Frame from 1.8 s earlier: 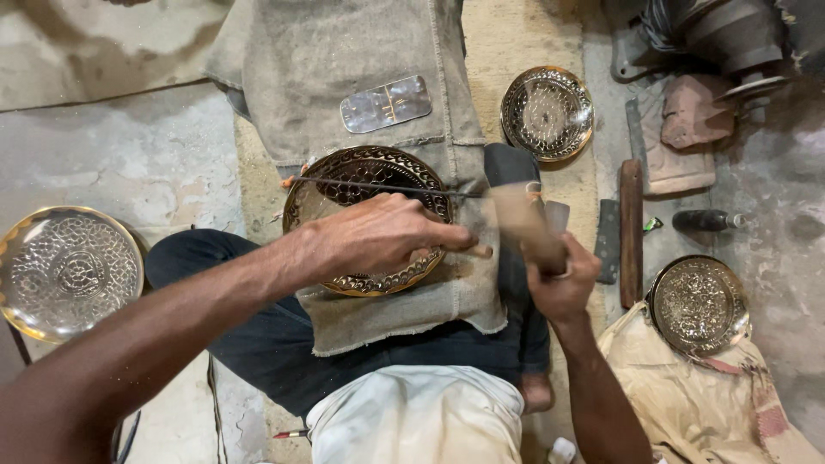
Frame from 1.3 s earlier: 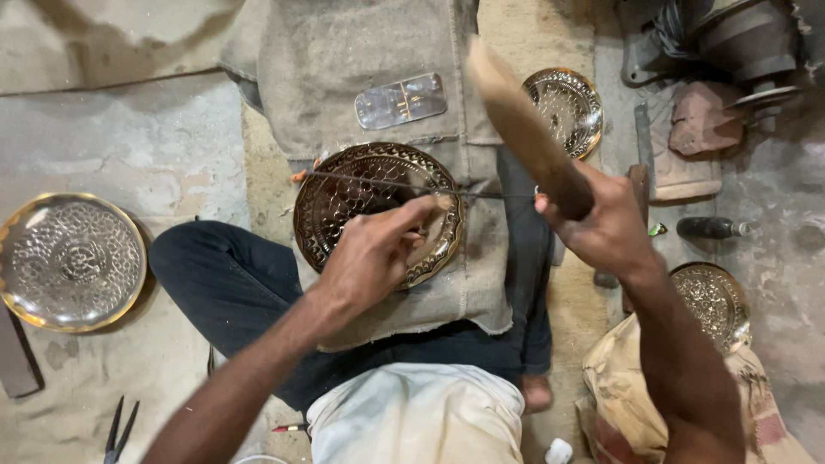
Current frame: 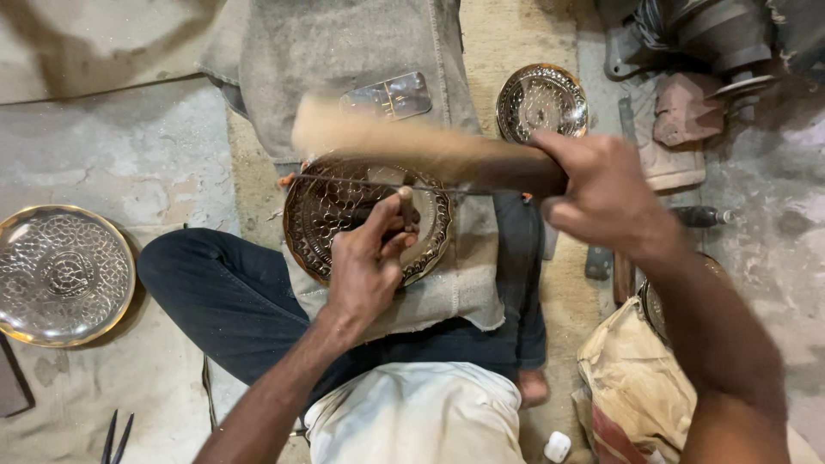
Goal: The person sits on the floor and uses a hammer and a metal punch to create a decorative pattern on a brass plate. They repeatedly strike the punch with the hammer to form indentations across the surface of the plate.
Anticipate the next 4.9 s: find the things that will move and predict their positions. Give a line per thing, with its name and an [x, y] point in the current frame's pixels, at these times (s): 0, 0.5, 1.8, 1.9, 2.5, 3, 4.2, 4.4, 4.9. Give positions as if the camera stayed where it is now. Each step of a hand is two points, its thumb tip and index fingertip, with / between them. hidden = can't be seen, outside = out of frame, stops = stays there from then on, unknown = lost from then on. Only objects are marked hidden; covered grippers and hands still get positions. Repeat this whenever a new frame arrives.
wooden mallet stick: [432, 150] [525, 193] [428, 143] [422, 174] [371, 184] [537, 190] [497, 253] [502, 240] [469, 138]
metal punch: [405, 209] [432, 207] [394, 207] [382, 219] [371, 227] [450, 221] [457, 244] [456, 226] [393, 197]
left hand: [400, 234]/[406, 197] [417, 226]/[455, 192] [388, 231]/[397, 193] [391, 229]/[389, 199] [394, 234]/[371, 216] [415, 235]/[463, 206] [404, 227]/[461, 233] [401, 227]/[467, 222] [384, 221]/[392, 179]
right hand: [546, 192]/[522, 159] [523, 249]/[544, 233] [529, 201]/[519, 154] [531, 194]/[539, 162] [515, 186]/[501, 160] [513, 281]/[535, 259] [481, 324]/[495, 304] [494, 319]/[505, 300] [511, 245]/[523, 189]

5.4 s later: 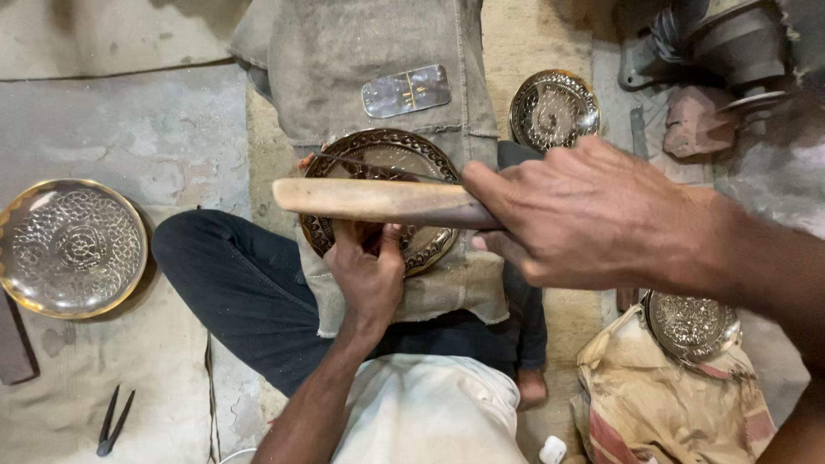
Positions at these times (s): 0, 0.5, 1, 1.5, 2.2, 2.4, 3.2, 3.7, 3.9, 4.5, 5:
wooden mallet stick: [393, 202] [498, 107] [550, 150] [587, 220] [513, 265] [534, 206] [493, 133] [405, 164] [378, 109] [497, 128] [515, 231]
metal punch: [365, 232] [413, 183] [426, 193] [451, 217] [435, 259] [321, 151] [308, 206] [372, 221] [372, 219] [415, 204] [453, 230]
left hand: [394, 218]/[370, 201] [409, 208]/[418, 163] [398, 215]/[431, 180] [415, 225]/[468, 208] [422, 236]/[450, 245] [347, 186]/[348, 143] [345, 224]/[315, 191] [396, 234]/[361, 200] [397, 236]/[365, 214] [389, 244]/[413, 187] [425, 244]/[471, 216]
right hand: [484, 240]/[513, 220] [502, 232]/[512, 190] [539, 199]/[547, 186] [538, 222]/[549, 227] [538, 231]/[553, 232] [510, 221]/[531, 208] [488, 210]/[507, 183] [498, 173]/[482, 129] [481, 153]/[455, 117] [539, 178]/[538, 143] [543, 264]/[548, 238]

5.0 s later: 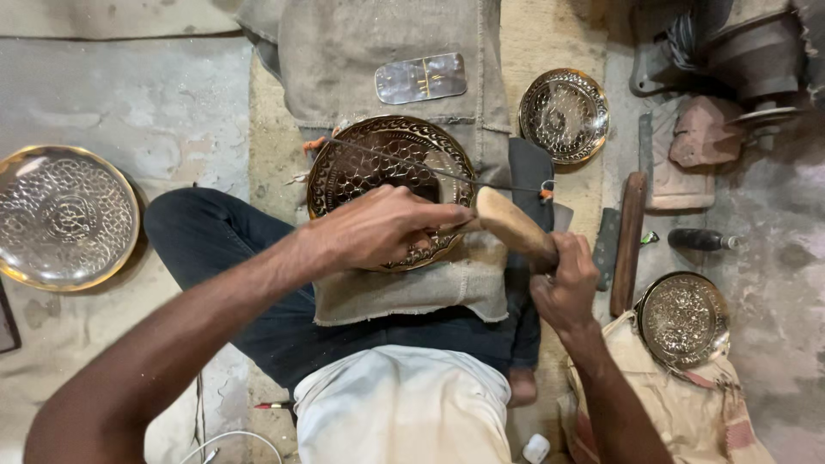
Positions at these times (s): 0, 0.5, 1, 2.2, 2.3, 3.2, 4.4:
wooden mallet stick: [516, 229] [550, 233] [473, 172] [481, 168] [471, 182] [519, 233] [426, 163]
metal punch: [456, 226] [462, 233] [381, 195] [428, 198] [425, 202] [455, 223] [367, 198]
left hand: [427, 238]/[476, 212] [422, 239]/[478, 220] [399, 220]/[386, 177] [399, 220]/[434, 180] [418, 230]/[443, 191] [418, 228]/[475, 211] [388, 211]/[366, 186]
right hand: [542, 265]/[549, 239] [536, 242]/[559, 236] [531, 210]/[527, 163] [542, 203]/[539, 167] [542, 229]/[540, 191] [516, 268]/[543, 247] [527, 180]/[502, 133]

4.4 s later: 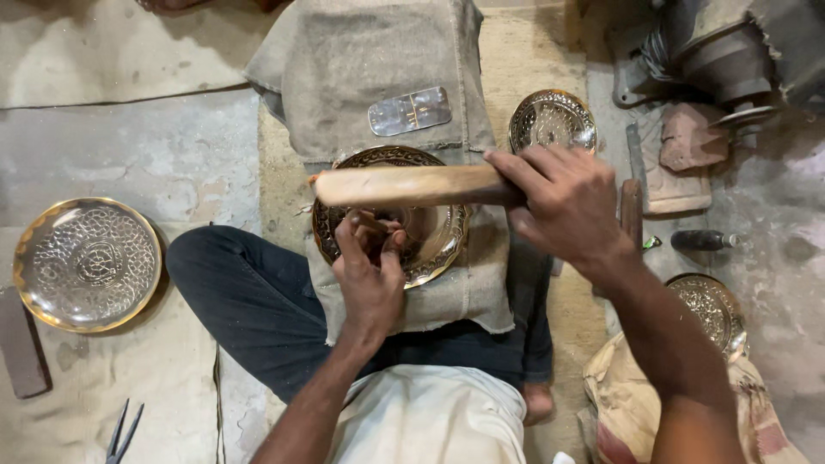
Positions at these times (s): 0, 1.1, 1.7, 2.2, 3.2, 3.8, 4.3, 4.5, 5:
wooden mallet stick: [423, 186] [566, 141] [551, 221] [534, 225] [470, 196] [391, 128] [422, 150] [471, 147] [535, 176]
metal punch: [371, 223] [427, 213] [454, 227] [454, 232] [407, 220] [374, 217] [398, 201] [423, 206] [435, 207]
left hand: [392, 234]/[369, 212] [401, 238]/[427, 191] [410, 247]/[464, 210] [420, 238]/[474, 218] [392, 239]/[420, 193] [396, 229]/[370, 207] [394, 229]/[397, 183] [394, 234]/[421, 185] [401, 235]/[441, 188]
right hand: [519, 194]/[490, 152] [527, 211]/[553, 178] [529, 252]/[554, 236] [519, 274]/[546, 248] [538, 229]/[524, 185] [471, 175]/[458, 122] [525, 178]/[514, 151] [530, 199]/[533, 158] [534, 219]/[551, 193]

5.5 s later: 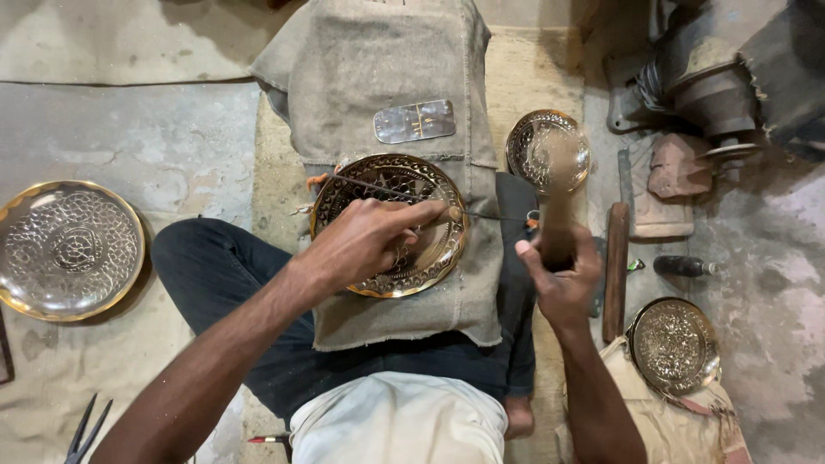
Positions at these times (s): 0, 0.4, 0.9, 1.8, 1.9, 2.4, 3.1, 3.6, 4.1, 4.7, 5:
wooden mallet stick: [558, 206] [469, 194] [461, 195] [543, 221] [487, 224] [398, 213] [366, 183] [374, 162] [359, 136] [424, 203] [532, 193]
metal punch: [438, 219] [404, 206] [360, 174] [439, 245] [422, 243] [360, 262] [366, 238] [369, 237] [373, 247] [387, 245] [437, 236]
left hand: [404, 242]/[441, 205] [390, 226]/[414, 185] [375, 201]/[364, 154] [401, 275]/[450, 229] [395, 270]/[442, 225] [385, 257]/[355, 233] [388, 260]/[366, 229] [393, 260]/[373, 234] [396, 257]/[369, 233] [402, 262]/[404, 225] [409, 259]/[442, 226]
right hand: [523, 240]/[547, 226] [528, 236]/[518, 197] [462, 256]/[478, 233] [523, 253]/[541, 238] [535, 260]/[531, 231] [485, 204]/[467, 167] [464, 189]/[450, 157] [486, 195]/[463, 165] [465, 186]/[450, 150] [514, 199]/[497, 170] [529, 249]/[546, 224]

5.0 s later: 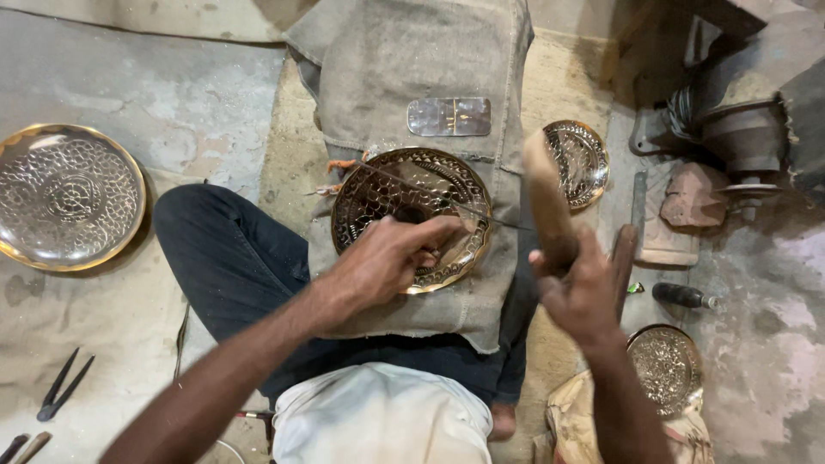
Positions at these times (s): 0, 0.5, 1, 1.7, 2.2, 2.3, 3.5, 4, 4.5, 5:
wooden mallet stick: [549, 204] [539, 249] [519, 220] [529, 245] [507, 231] [553, 200] [406, 155] [479, 210] [499, 192] [469, 202]
metal punch: [449, 235] [465, 248] [440, 234] [463, 248] [437, 240] [439, 230] [392, 224] [426, 230] [420, 214] [417, 223]
left hand: [416, 255]/[455, 226] [430, 260]/[482, 238] [414, 257]/[455, 222] [427, 256]/[477, 242] [414, 253]/[466, 229] [402, 248]/[452, 208] [394, 252]/[390, 214] [397, 250]/[441, 210] [407, 233]/[423, 187] [390, 241]/[431, 193]
right hand: [538, 260]/[558, 237] [534, 288]/[558, 271] [544, 271]/[549, 231] [525, 288]/[549, 262] [548, 275]/[552, 241] [540, 252]/[555, 216] [512, 199]/[518, 179] [557, 260]/[557, 231] [530, 279]/[551, 227] [526, 283]/[533, 221]

